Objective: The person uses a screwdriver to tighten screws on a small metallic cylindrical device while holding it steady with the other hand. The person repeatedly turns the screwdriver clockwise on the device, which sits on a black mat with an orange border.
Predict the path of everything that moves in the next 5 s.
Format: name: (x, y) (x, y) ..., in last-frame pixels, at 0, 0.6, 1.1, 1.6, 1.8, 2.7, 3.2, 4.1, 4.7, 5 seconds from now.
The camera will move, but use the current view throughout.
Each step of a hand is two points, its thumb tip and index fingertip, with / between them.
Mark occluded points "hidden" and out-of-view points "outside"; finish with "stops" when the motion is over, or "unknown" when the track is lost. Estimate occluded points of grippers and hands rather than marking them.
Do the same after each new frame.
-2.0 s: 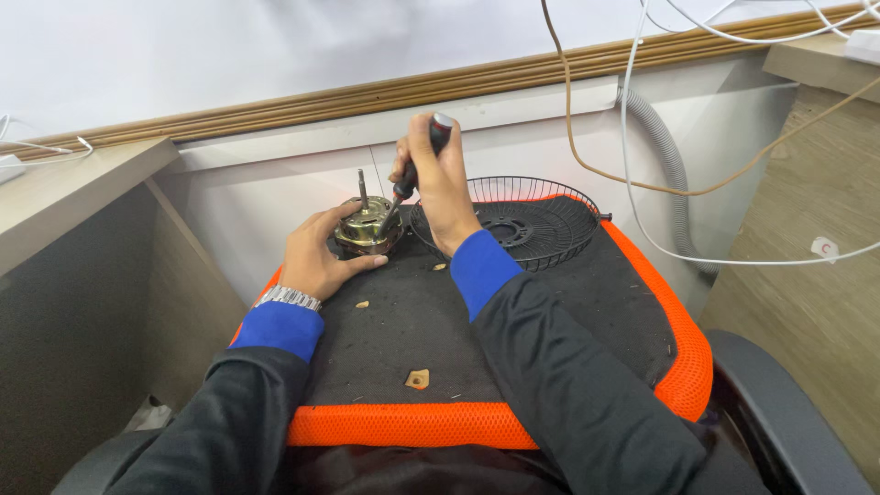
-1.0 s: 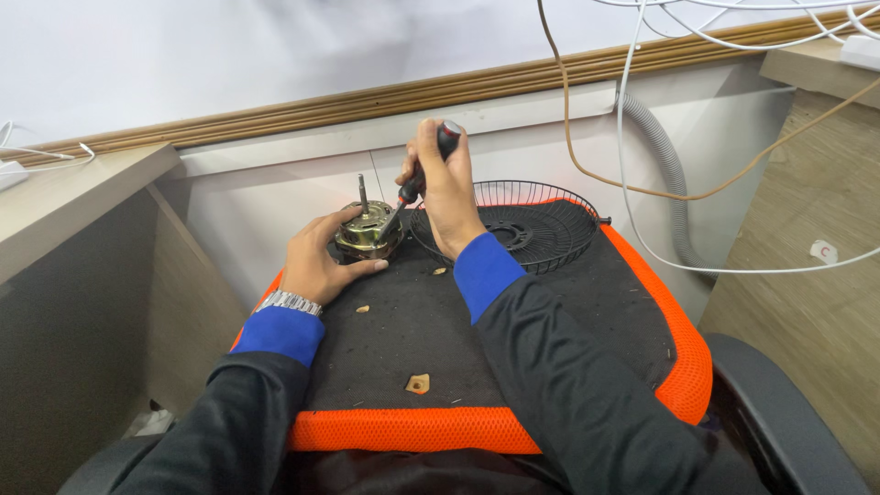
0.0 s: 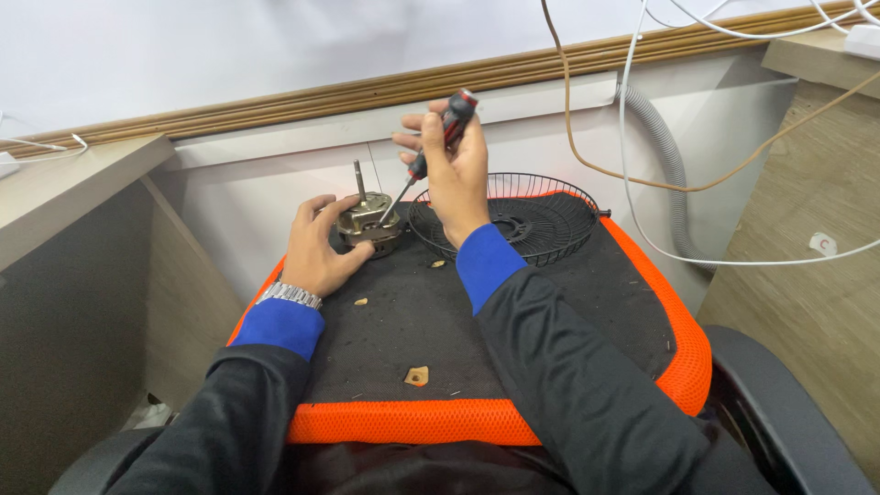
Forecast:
black and red screwdriver: (421, 164) (409, 249) (393, 269) (421, 284) (430, 260) (434, 270) stops
metal fan motor with shaft: (369, 223) (353, 224) (347, 213) stops
black wire fan grille: (506, 221) (506, 221) (506, 221) (506, 221) (506, 221) (534, 177) (508, 158) (481, 182) (487, 164) (505, 156)
left hand: (368, 248)/(353, 200) (380, 233)/(333, 209) (368, 237)/(324, 200) (364, 230)/(318, 196) (363, 233)/(321, 196) (361, 236)/(323, 198) (362, 239)/(328, 207) (369, 222)/(331, 199) stops
right hand: (433, 118)/(430, 111) (360, 210)/(366, 201) (357, 278)/(357, 243) (376, 241)/(388, 220) (428, 272)/(438, 235) (474, 167)/(493, 157) (456, 127)/(460, 118) (472, 234)/(470, 219) (489, 224)/(478, 219) (497, 226)/(479, 197)

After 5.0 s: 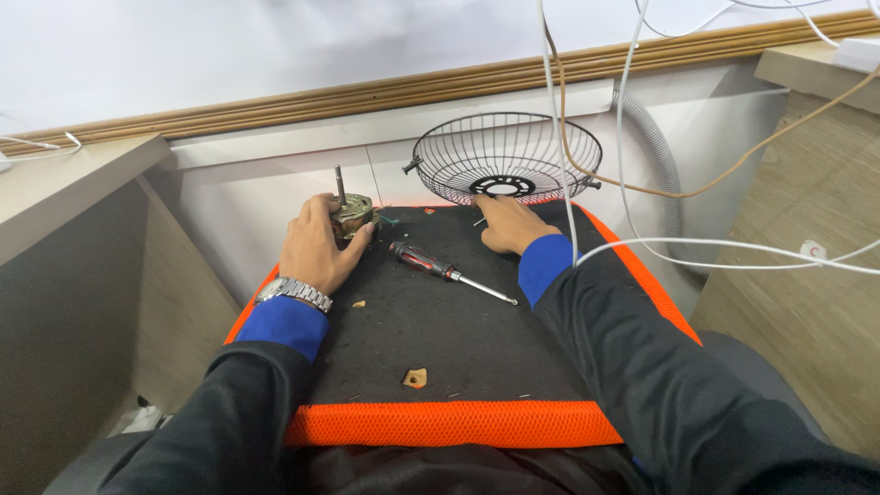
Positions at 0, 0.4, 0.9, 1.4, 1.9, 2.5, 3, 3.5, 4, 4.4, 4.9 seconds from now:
black wire fan grille: (506, 162) (505, 164) (505, 194) (491, 206) (492, 205) (505, 221) stops
small silver screw: (478, 221) (476, 235) (449, 248) (409, 257) (391, 243) (363, 220) hidden hidden hidden (380, 207) (401, 201)
left hand: (369, 228)/(332, 202) (370, 232)/(330, 203) (372, 251)/(331, 206) (372, 248)/(331, 207) (373, 249)/(331, 208) (379, 246)/(342, 205) (383, 248)/(346, 206) stops
right hand: (497, 231)/(479, 202) (486, 234)/(476, 226) (466, 245)/(468, 249) (413, 255)/(412, 252) (414, 272)/(413, 268) (370, 225)/(354, 220) (372, 209)/(366, 199) (371, 212)/(374, 207) (373, 217)/(384, 209) (382, 216)/(383, 203) (403, 208)/(409, 192)

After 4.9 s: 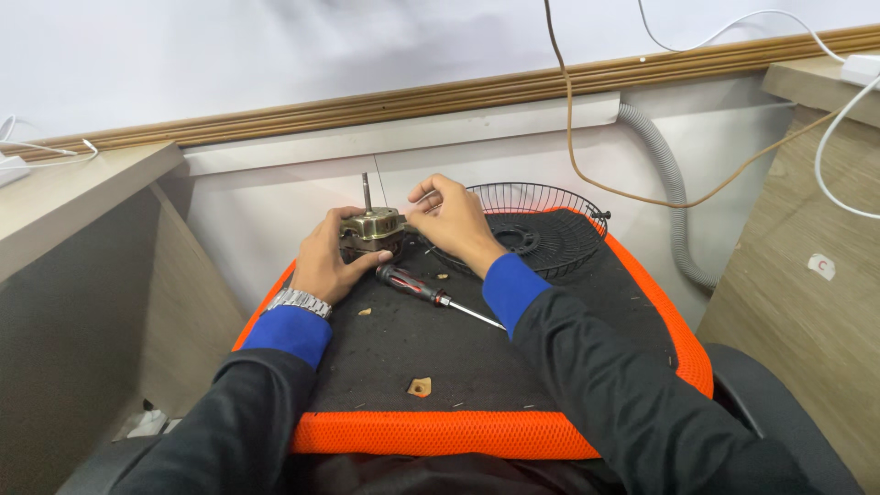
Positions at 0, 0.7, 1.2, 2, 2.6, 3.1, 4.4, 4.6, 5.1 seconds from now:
black wire fan grille: (513, 232) (537, 229) (558, 225) (497, 238) stops
right hand: (409, 216)/(415, 200) (445, 251)/(440, 238) (449, 252)/(445, 247) (408, 200)/(409, 204) (379, 220)/(374, 214) (381, 221)/(373, 210) (390, 236)/(378, 231) (390, 235)/(379, 233) (390, 282)/(413, 260)

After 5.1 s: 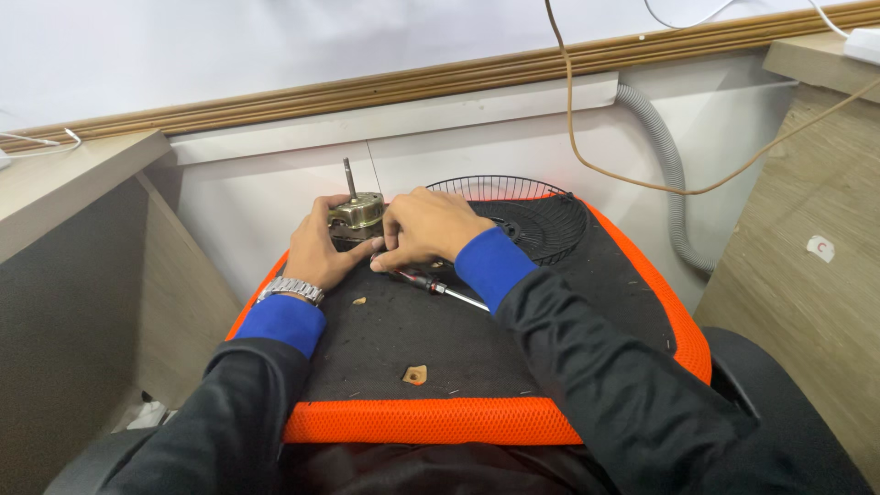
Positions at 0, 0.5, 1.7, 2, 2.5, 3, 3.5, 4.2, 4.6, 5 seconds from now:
black and red screwdriver: (428, 283) (409, 243) (396, 170) (394, 173) (396, 173) (396, 174) (387, 167) (374, 158) (388, 168) (380, 168)
right hand: (383, 272)/(406, 249) (365, 212)/(379, 227) (396, 146)/(418, 95) (391, 148)/(413, 96) (396, 147)/(421, 95) (392, 147)/(415, 96) (392, 125)/(397, 71) (359, 109)/(370, 66) (390, 126)/(402, 80) (375, 129)/(388, 79)

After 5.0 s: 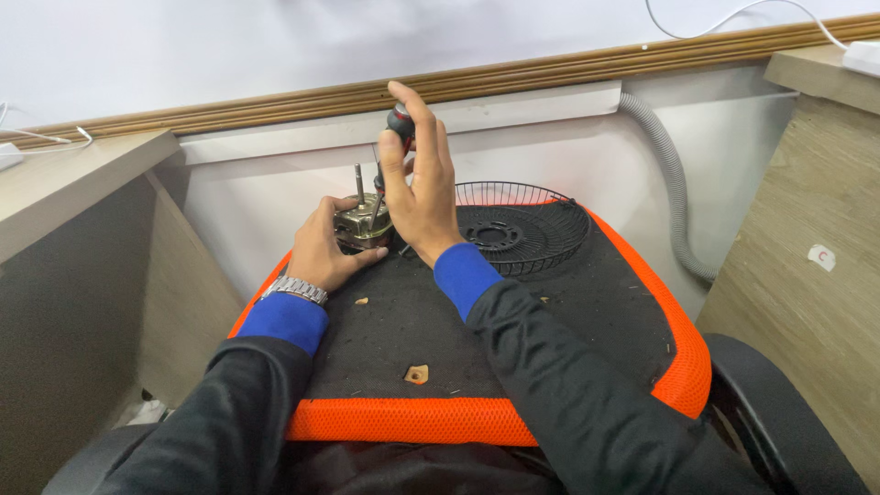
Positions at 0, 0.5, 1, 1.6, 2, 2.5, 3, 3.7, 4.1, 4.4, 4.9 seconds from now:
black and red screwdriver: (385, 170) (394, 174) (389, 172) (394, 173) (394, 175) (412, 182) (410, 181) (411, 177) (402, 177) stops
right hand: (381, 132)/(395, 83) (406, 129)/(422, 83) (379, 138)/(396, 87) (396, 135)/(413, 79) (396, 130)/(409, 87) (418, 135)/(437, 128) (435, 122)/(424, 133) (470, 110)/(418, 121) (447, 110)/(414, 130) (448, 116)/(405, 128) (445, 115)/(405, 127)

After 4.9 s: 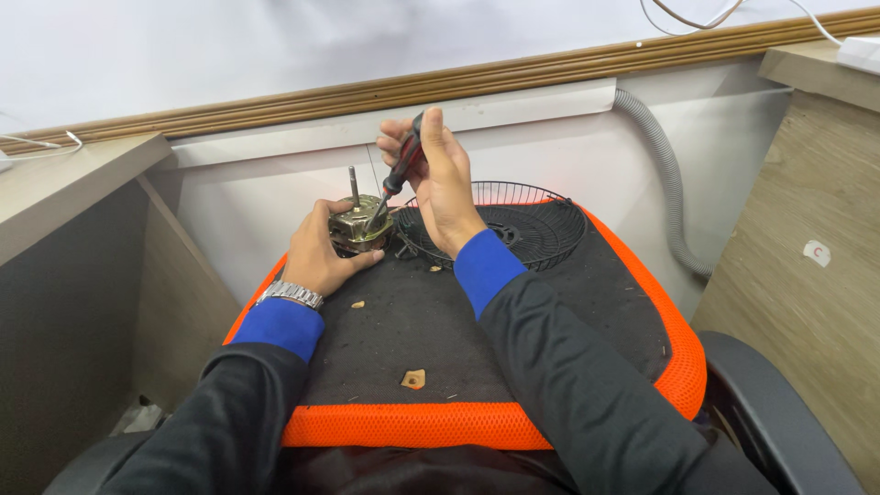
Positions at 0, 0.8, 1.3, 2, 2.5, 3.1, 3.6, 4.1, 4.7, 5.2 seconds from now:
right hand: (439, 117)/(399, 129) (454, 117)/(406, 118) (448, 112)/(401, 120) (436, 107)/(411, 134) (442, 104)/(414, 126) (460, 112)/(412, 111) (456, 117)/(408, 116) (447, 118)/(403, 118) (429, 122)/(415, 132) (427, 120)/(415, 130)

